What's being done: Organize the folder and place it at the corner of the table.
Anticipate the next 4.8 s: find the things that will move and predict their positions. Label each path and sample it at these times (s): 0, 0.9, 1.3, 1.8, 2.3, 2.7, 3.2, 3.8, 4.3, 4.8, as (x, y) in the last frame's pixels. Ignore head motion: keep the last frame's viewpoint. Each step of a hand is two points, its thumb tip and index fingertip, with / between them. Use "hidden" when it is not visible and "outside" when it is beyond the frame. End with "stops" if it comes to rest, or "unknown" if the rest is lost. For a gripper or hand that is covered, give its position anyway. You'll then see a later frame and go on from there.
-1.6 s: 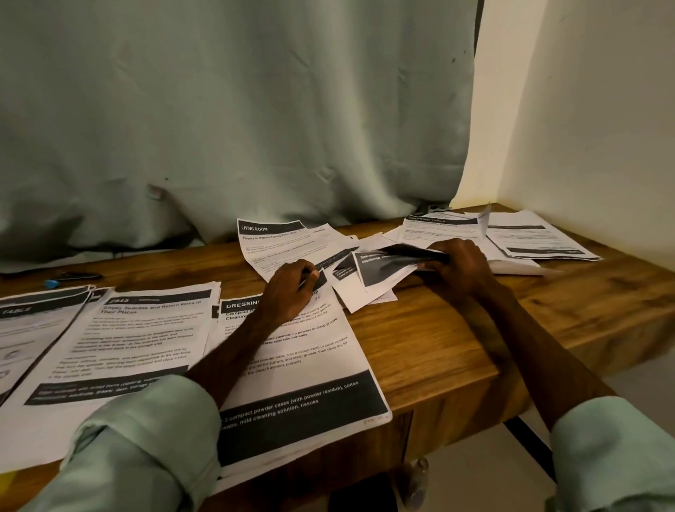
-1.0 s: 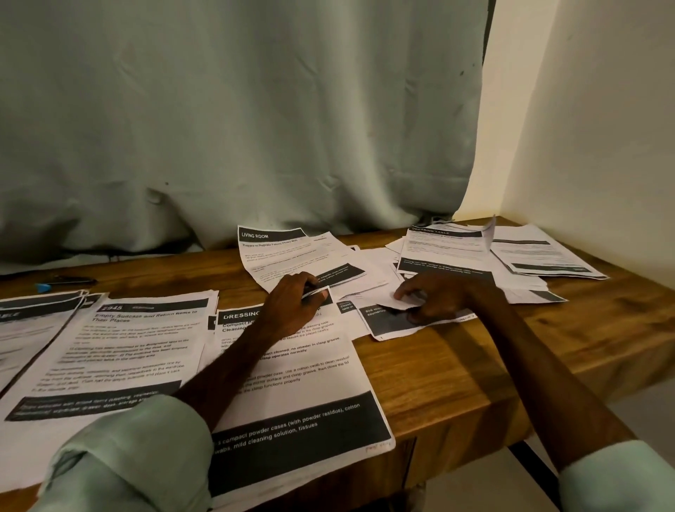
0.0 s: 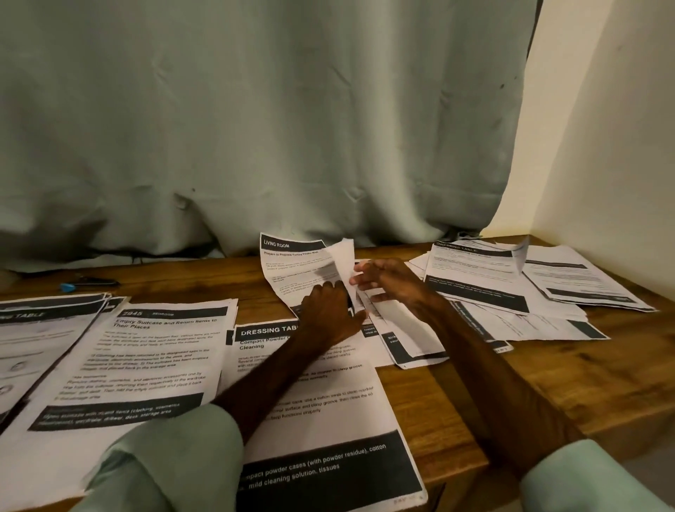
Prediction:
Living Room printed sheet: (303, 272) (299, 268) (298, 267) (300, 266) (298, 265) (297, 264) (296, 264) (303, 265) (279, 242) (279, 242)
Bedroom printed sheets (3565 and 3561): hidden (361, 306) (361, 309) (364, 306) (371, 290) (375, 271) (424, 194) (412, 207) (338, 262) (323, 285)
Kitchen 34 spray bottle sheet: (406, 322) (409, 313) (402, 313) (411, 310) (427, 316) (441, 319) (440, 284) (449, 295) (415, 335) (407, 362)
Kitchen 2104 sink unclogging sheet: (399, 348) (392, 336) (393, 335) (394, 337) (381, 331) (379, 330) (388, 274) (408, 307) (341, 328) (331, 375)
left hand: (371, 309)/(346, 291) (339, 289)/(331, 303) (339, 292)/(332, 308) (340, 293)/(333, 308) (339, 281)/(332, 300) (338, 278)/(334, 297) (334, 276)/(328, 287) (351, 265)/(356, 278) (352, 255)/(352, 253) (325, 284)/(321, 262)
right hand: (357, 267)/(354, 272) (366, 286)/(364, 271) (347, 285)/(355, 262) (358, 282)/(361, 270) (380, 271)/(380, 259) (401, 255)/(401, 248) (469, 202)/(470, 198) (447, 202)/(439, 202) (369, 252)/(374, 238) (343, 313)/(350, 272)

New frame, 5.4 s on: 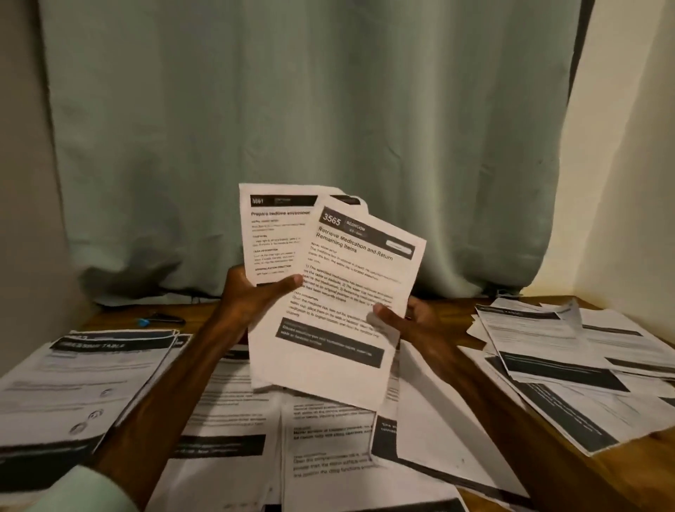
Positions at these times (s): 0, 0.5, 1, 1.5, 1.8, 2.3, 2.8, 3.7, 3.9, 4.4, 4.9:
Bedroom printed sheets (3565 and 3561): (337, 299) (326, 327) (321, 338) (322, 338) (320, 339) (319, 338) (318, 339) (299, 347) (286, 365) (292, 355) (298, 309)
left hand: (297, 280)/(285, 265) (275, 300)/(272, 292) (270, 304)/(262, 295) (265, 303)/(268, 295) (266, 300)/(267, 293) (267, 300)/(268, 294) (273, 306)/(267, 296) (265, 308)/(264, 299) (263, 314)/(262, 303) (269, 302)/(274, 301) (229, 295)/(238, 305)
right hand: (379, 310)/(380, 297) (367, 317)/(370, 310) (365, 326)/(365, 316) (364, 327)/(363, 318) (363, 327)/(363, 316) (363, 327)/(362, 318) (361, 326)/(361, 318) (331, 318)/(346, 292) (332, 286)/(334, 280) (350, 260)/(343, 275) (335, 290)/(339, 289)

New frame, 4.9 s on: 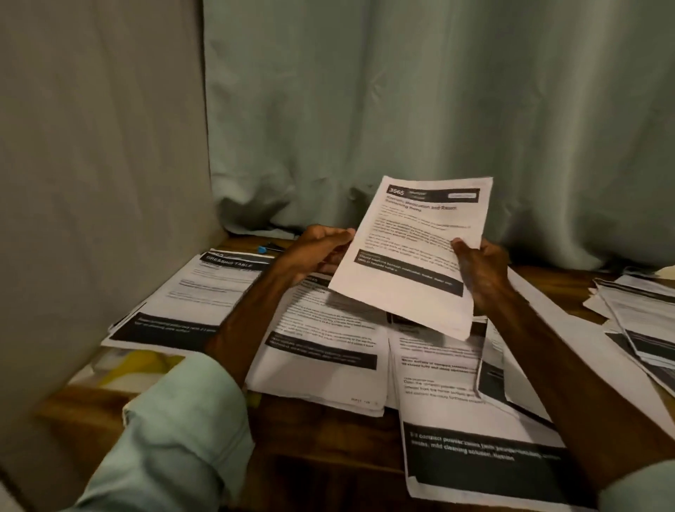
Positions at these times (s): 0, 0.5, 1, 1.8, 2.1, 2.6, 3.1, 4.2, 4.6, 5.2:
Bedroom printed sheets (3565 and 3561): (417, 251) (330, 187) (319, 275) (315, 310) stops
Kitchen 34 spray bottle sheet: (533, 369) (533, 369) (533, 369) (572, 387) (586, 381) (572, 343) (547, 305) (512, 283) (522, 290) (485, 291)
Kitchen 2104 sink unclogging sheet: (493, 369) (493, 369) (493, 369) (493, 369) (502, 380) (515, 330) (478, 285) (457, 289) (474, 279) (430, 276)
left hand: (353, 230)/(359, 241) (293, 196)/(288, 188) (290, 266)/(291, 264) (436, 323)/(430, 321) (530, 354)/(505, 322) (524, 315)/(509, 307) (477, 271)/(468, 264) (438, 250)/(453, 261) (451, 249)/(469, 255) (430, 257)/(429, 256)
right hand: (453, 238)/(455, 238) (412, 212)/(403, 215) (426, 252)/(417, 252) (530, 362)/(534, 349) (541, 367)/(546, 357) (575, 353)/(609, 330) (577, 302)/(579, 300) (495, 352)/(497, 309) (459, 313)/(477, 273) (533, 279)/(555, 265)

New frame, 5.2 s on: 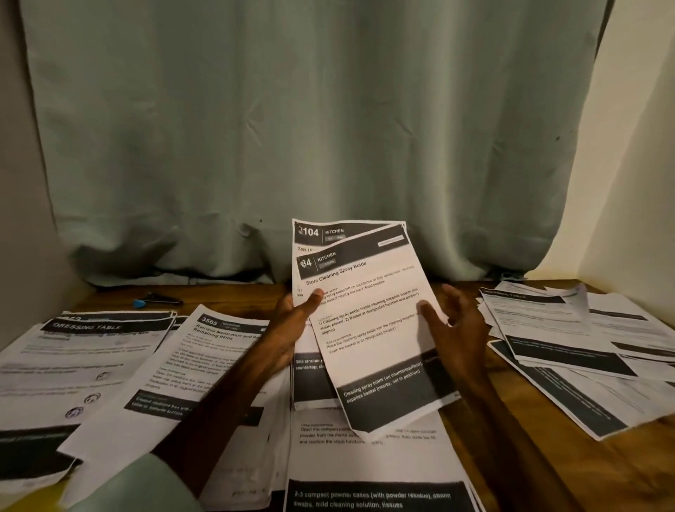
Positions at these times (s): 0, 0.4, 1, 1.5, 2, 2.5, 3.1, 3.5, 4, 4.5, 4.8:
Kitchen 34 spray bottle sheet: (374, 327) (377, 314) (373, 297) (337, 282) (344, 276) (344, 283) (324, 281) (324, 277) (376, 314) (384, 329) (411, 315)
Kitchen 2104 sink unclogging sheet: (314, 322) (310, 317) (301, 289) (269, 280) (280, 285) (275, 287) (258, 283) (255, 282) (309, 290) (290, 267) (277, 263)
left hand: (323, 295)/(323, 293) (320, 296)/(325, 291) (326, 303)/(320, 289) (298, 292)/(286, 283) (306, 291)/(299, 282) (299, 292)/(290, 282) (284, 290)/(275, 283) (282, 289)/(273, 284) (308, 278)/(308, 276) (264, 257)/(263, 254) (245, 258)/(245, 258)
right hand: (420, 305)/(438, 288) (429, 315)/(427, 312) (429, 310)/(427, 306) (407, 319)/(405, 317) (416, 310)/(414, 312) (416, 318)/(409, 307) (403, 336)/(406, 326) (407, 340)/(405, 324) (409, 320)/(408, 318) (416, 324)/(417, 317) (441, 318)/(444, 314)

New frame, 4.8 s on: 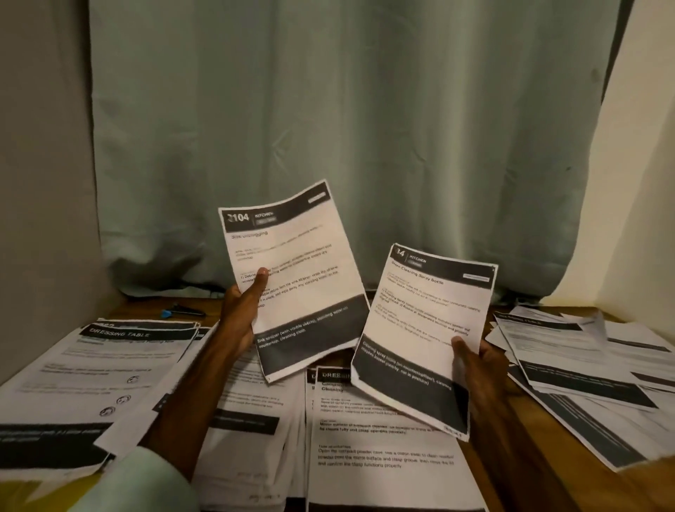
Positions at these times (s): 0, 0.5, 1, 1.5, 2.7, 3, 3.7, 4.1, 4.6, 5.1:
Kitchen 34 spray bottle sheet: (424, 336) (425, 330) (398, 274) (228, 335) (72, 400) (72, 400) hidden hidden hidden hidden
Kitchen 2104 sink unclogging sheet: (295, 280) (294, 285) (335, 309) (168, 327) (63, 380) (63, 380) hidden hidden hidden hidden
Dressing Table curling iron sheets: (564, 357) (564, 357) (564, 357) (564, 357) (564, 357) (564, 357) (575, 354) (569, 357) (520, 359) (485, 374)
left hand: (267, 274)/(267, 274) (262, 276)/(261, 276) (299, 290)/(285, 284) (107, 328)/(95, 326) (349, 340)/(350, 330) (463, 374)/(464, 358) (530, 393)/(528, 370) (514, 330)/(517, 362) (491, 368)/(481, 353) (460, 359)/(446, 343)
right hand: (453, 339)/(456, 335) (452, 338)/(455, 334) (386, 310)/(377, 310) (213, 330)/(201, 332) (387, 356)/(386, 354) (506, 396)/(527, 366) (543, 380)/(559, 353) (554, 379)/(556, 369) (524, 406)/(509, 393) (505, 369)/(537, 366)

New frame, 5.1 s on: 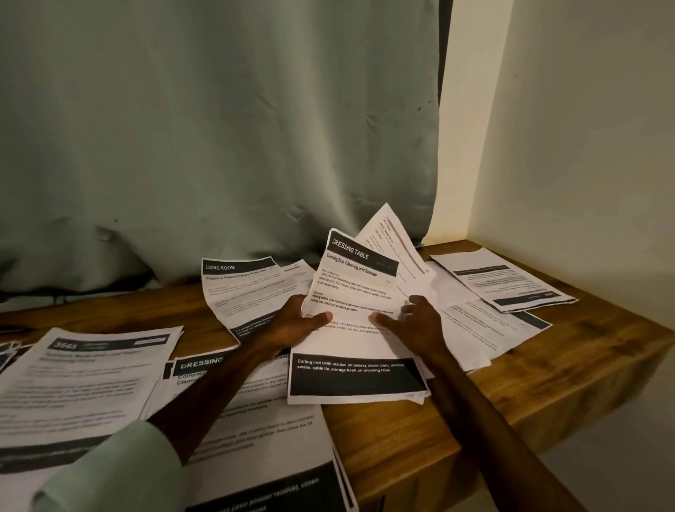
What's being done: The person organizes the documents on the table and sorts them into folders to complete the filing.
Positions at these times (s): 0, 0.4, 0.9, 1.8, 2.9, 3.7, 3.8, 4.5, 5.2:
Dressing Table curling iron sheets: (356, 322) (351, 320) (344, 318) (266, 299) (256, 285) (232, 257) (234, 259) (236, 263) (240, 265)
single Dressing Table printed sheet: (395, 248) (383, 247) (410, 315) (371, 295) (391, 337) (367, 310) (371, 317) (347, 318) (368, 335)
left hand: (330, 314)/(320, 300) (326, 313)/(318, 302) (306, 294)/(305, 290) (237, 283)/(240, 288) (219, 264)/(220, 259) (199, 254)/(204, 247) (201, 254)/(204, 248) (203, 256)/(206, 251) (207, 259)/(210, 253)
right hand: (373, 313)/(404, 303) (385, 299)/(386, 300) (385, 292)/(384, 292) (409, 263)/(412, 264) (388, 326)/(428, 316) (357, 345)/(351, 320) (344, 337)/(335, 316) (345, 360)/(345, 333) (409, 334)/(409, 329)

